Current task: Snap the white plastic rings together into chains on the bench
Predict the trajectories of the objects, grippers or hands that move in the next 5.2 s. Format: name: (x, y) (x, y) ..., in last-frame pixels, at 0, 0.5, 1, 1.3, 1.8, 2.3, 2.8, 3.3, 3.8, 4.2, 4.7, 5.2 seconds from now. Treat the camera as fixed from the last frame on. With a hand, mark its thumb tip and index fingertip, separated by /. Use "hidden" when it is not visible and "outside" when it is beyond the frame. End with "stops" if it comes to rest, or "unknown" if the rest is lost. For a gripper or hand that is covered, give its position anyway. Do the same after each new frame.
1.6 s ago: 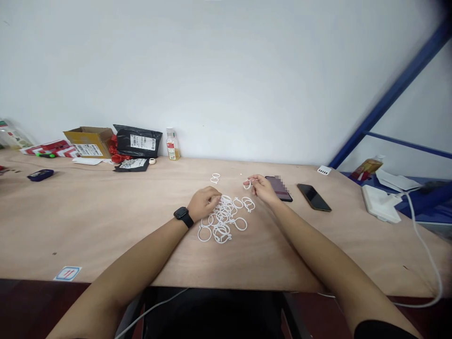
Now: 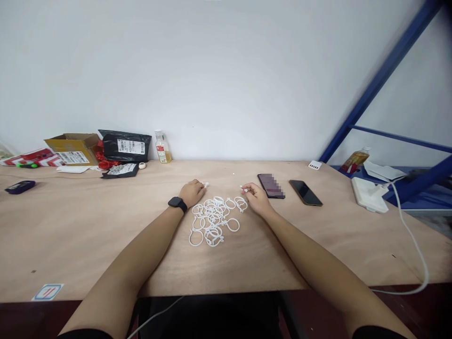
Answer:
pile of white plastic rings: (213, 220) (213, 220) (213, 220) (213, 220) (213, 220) (213, 220) (213, 220) (213, 220) (216, 219) (217, 215) (219, 202) (218, 204)
white plastic ring: (244, 190) (234, 197) hidden hidden hidden hidden hidden hidden hidden hidden hidden hidden
white plastic ring: (206, 186) (211, 178) (230, 194) (241, 192) (246, 188) (244, 189) (241, 191) (236, 194) hidden hidden hidden hidden
white plastic ring: hidden hidden hidden (214, 186) (216, 186) (216, 186) (215, 186) (215, 185) (205, 192) hidden hidden hidden
left hand: (206, 188)/(204, 190) (211, 182)/(210, 184) (228, 196)/(229, 196) (216, 187)/(218, 181) (218, 187)/(219, 183) (217, 187)/(219, 185) (211, 190)/(218, 190) (209, 187)/(217, 187) (212, 226)/(212, 200) (218, 240)/(217, 199) (220, 203)/(217, 186) (217, 197)/(217, 195)
right hand: (247, 194)/(242, 189) (239, 197)/(235, 189) (234, 197)/(231, 195) (240, 191)/(238, 189) (249, 186)/(244, 184) (249, 191)/(243, 190) (249, 192)/(242, 192) (243, 198)/(234, 191) (231, 226)/(226, 197) (225, 237)/(217, 199) (224, 218)/(220, 190) (220, 199)/(217, 196)

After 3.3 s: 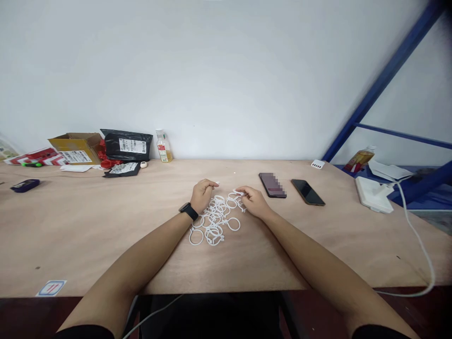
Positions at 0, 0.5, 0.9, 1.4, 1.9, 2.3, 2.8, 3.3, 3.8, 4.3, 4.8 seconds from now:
pile of white plastic rings: (215, 219) (217, 218) (217, 214) (218, 201) (215, 202) stops
white plastic ring: (215, 185) (205, 191) hidden hidden hidden hidden hidden hidden hidden hidden hidden
white plastic ring: hidden hidden hidden hidden (218, 191) (219, 193) (220, 195) (220, 196) (219, 197) (237, 175) (229, 180)
left hand: (209, 186)/(218, 186) (212, 225)/(213, 199) (219, 239)/(217, 198) (221, 203)/(218, 185) (218, 196)/(217, 194) (219, 198)/(220, 196) stops
right hand: (244, 198)/(235, 190) (231, 225)/(227, 196) (225, 236)/(218, 198) (225, 217)/(221, 189) (220, 198)/(218, 195) (223, 197)/(220, 196) (223, 197)/(221, 198) (223, 196)/(221, 199) (218, 203)/(220, 200) (238, 180)/(237, 180) (237, 189)/(231, 186)

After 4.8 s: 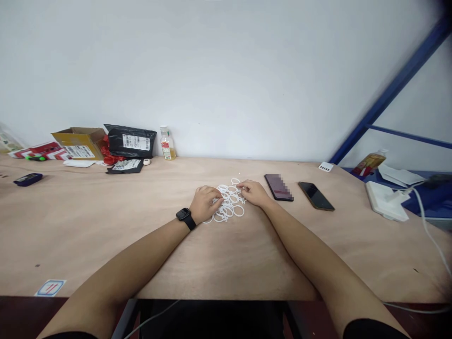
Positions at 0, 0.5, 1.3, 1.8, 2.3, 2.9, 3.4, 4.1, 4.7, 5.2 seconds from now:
white plastic ring: (236, 190) (223, 189) (219, 190) (220, 190) (245, 180) (240, 180) (240, 180) (240, 180) hidden hidden
white plastic ring: hidden hidden hidden hidden hidden (223, 192) (220, 191) (221, 191) (241, 176) (240, 175)
left hand: (223, 199)/(223, 199) (221, 194)/(221, 189) (218, 193)/(218, 193) (217, 192)/(218, 193) (219, 195)/(220, 194) (219, 194)/(220, 195) (219, 193)/(218, 190) (220, 195)/(220, 195) stops
right hand: (243, 190)/(236, 186) (229, 187)/(225, 184) (222, 192)/(218, 190) (220, 193)/(218, 191) (250, 180)/(246, 178) (227, 194)/(219, 190) (222, 191)/(219, 186) (223, 193)/(221, 194) (242, 180)/(238, 178) (239, 185)/(234, 182)

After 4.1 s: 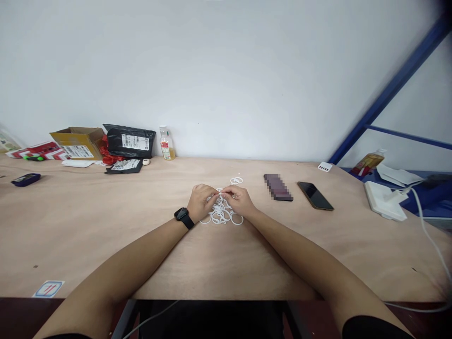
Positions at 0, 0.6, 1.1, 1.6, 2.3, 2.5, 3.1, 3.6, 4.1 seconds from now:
white plastic ring: (220, 191) (240, 176) stops
white plastic ring: hidden hidden hidden (228, 194) (220, 192) (220, 191) (222, 189) (237, 184) (244, 187)
right hand: (222, 193)/(220, 194) (241, 180)/(237, 178) (238, 185)/(233, 183) (234, 197)/(228, 193) (221, 193)/(218, 191) (221, 193)/(220, 191) (227, 187)/(225, 187) (235, 185)/(232, 181) (221, 197)/(218, 193)

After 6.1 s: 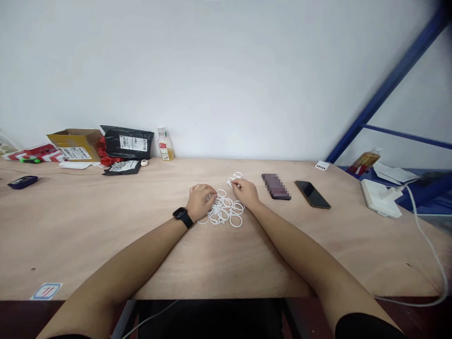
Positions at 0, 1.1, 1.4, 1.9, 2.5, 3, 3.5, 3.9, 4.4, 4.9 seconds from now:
white plastic ring: hidden hidden (221, 197) (222, 193) (217, 193) (218, 193) (217, 193) (226, 184) (226, 184) hidden
right hand: (233, 184)/(229, 182) (225, 193)/(225, 184) (225, 198)/(221, 194) (224, 189)/(222, 188) (219, 193)/(218, 191) (221, 194)/(219, 194) (219, 195)/(218, 193) (229, 186)/(225, 183) (223, 196)/(218, 194) (221, 193)/(218, 188)

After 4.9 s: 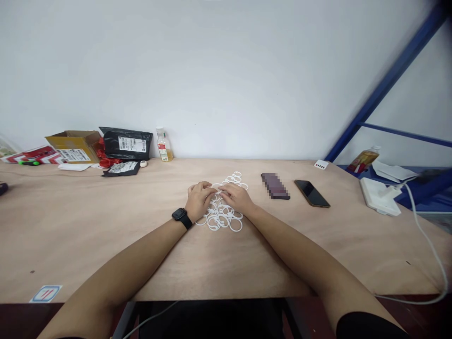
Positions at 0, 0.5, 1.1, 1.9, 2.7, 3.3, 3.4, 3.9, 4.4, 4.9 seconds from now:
white plastic ring: (217, 190) (217, 192) (217, 194) (217, 192) (217, 194) (227, 182) (226, 179) (221, 177) stops
right hand: (220, 194)/(217, 189) (217, 199)/(217, 199) (219, 197)/(218, 194) (220, 194)/(216, 193) (220, 194)/(216, 195) (232, 185)/(227, 180) (233, 186)/(228, 180) (222, 194)/(218, 191) (216, 201)/(212, 199) (219, 196)/(220, 198)

